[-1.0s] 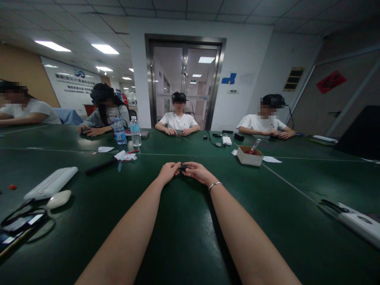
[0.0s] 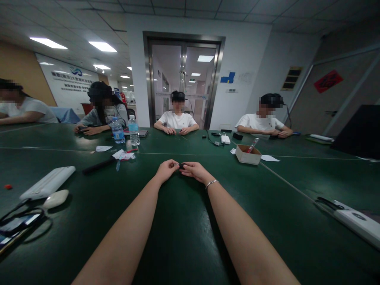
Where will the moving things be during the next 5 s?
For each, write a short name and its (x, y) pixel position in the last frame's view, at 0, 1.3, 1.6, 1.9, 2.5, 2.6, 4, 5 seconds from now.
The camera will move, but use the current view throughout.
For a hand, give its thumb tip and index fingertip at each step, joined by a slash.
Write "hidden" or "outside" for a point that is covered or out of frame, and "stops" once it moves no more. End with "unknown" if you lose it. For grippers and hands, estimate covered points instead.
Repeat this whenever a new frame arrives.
right hand: (182, 167)/(181, 165) (183, 166)/(184, 164) (183, 166)/(184, 164) (183, 167)/(183, 164) (184, 167)/(183, 165) (184, 167)/(183, 165) (184, 167)/(183, 165) (182, 167)/(184, 157)

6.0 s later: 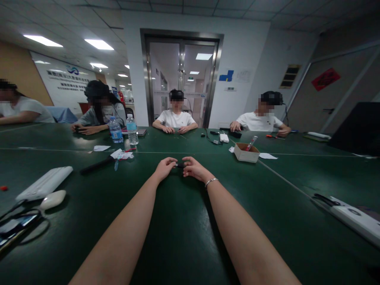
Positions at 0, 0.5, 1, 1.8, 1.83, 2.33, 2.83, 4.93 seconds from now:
small black USB device: (180, 165) (180, 165) (179, 165) (179, 165) (180, 165) (179, 165) (178, 165) (223, 190)
right hand: (181, 168)/(183, 160) (181, 163)/(183, 161) (179, 167)/(182, 160) (181, 163)/(182, 162) (180, 163)/(182, 161) (180, 167)/(182, 162) (180, 166)/(180, 163) (215, 195)/(213, 191)

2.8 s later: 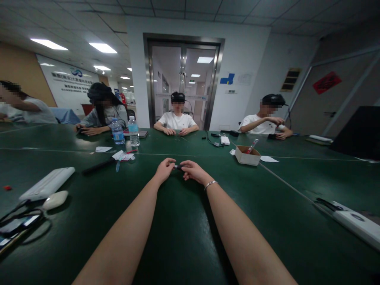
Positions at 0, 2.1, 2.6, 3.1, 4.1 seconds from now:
small black USB device: (179, 167) (223, 193) (183, 167) stops
right hand: (180, 168)/(181, 165) (215, 198)/(213, 193) (179, 173)/(179, 169) (177, 172)/(178, 170) (183, 168)/(182, 165)

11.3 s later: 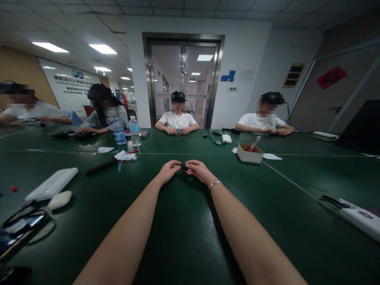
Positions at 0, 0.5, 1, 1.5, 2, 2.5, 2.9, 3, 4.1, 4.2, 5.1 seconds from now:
left hand: (180, 167)/(181, 164) (181, 170)/(181, 164) (181, 169)/(182, 160) (183, 163)/(184, 157) (181, 167)/(183, 164) (181, 167)/(182, 163) (182, 167)/(181, 166) (182, 167)/(181, 166) (182, 167)/(181, 167) (183, 167)/(181, 167) (183, 169)/(182, 164)

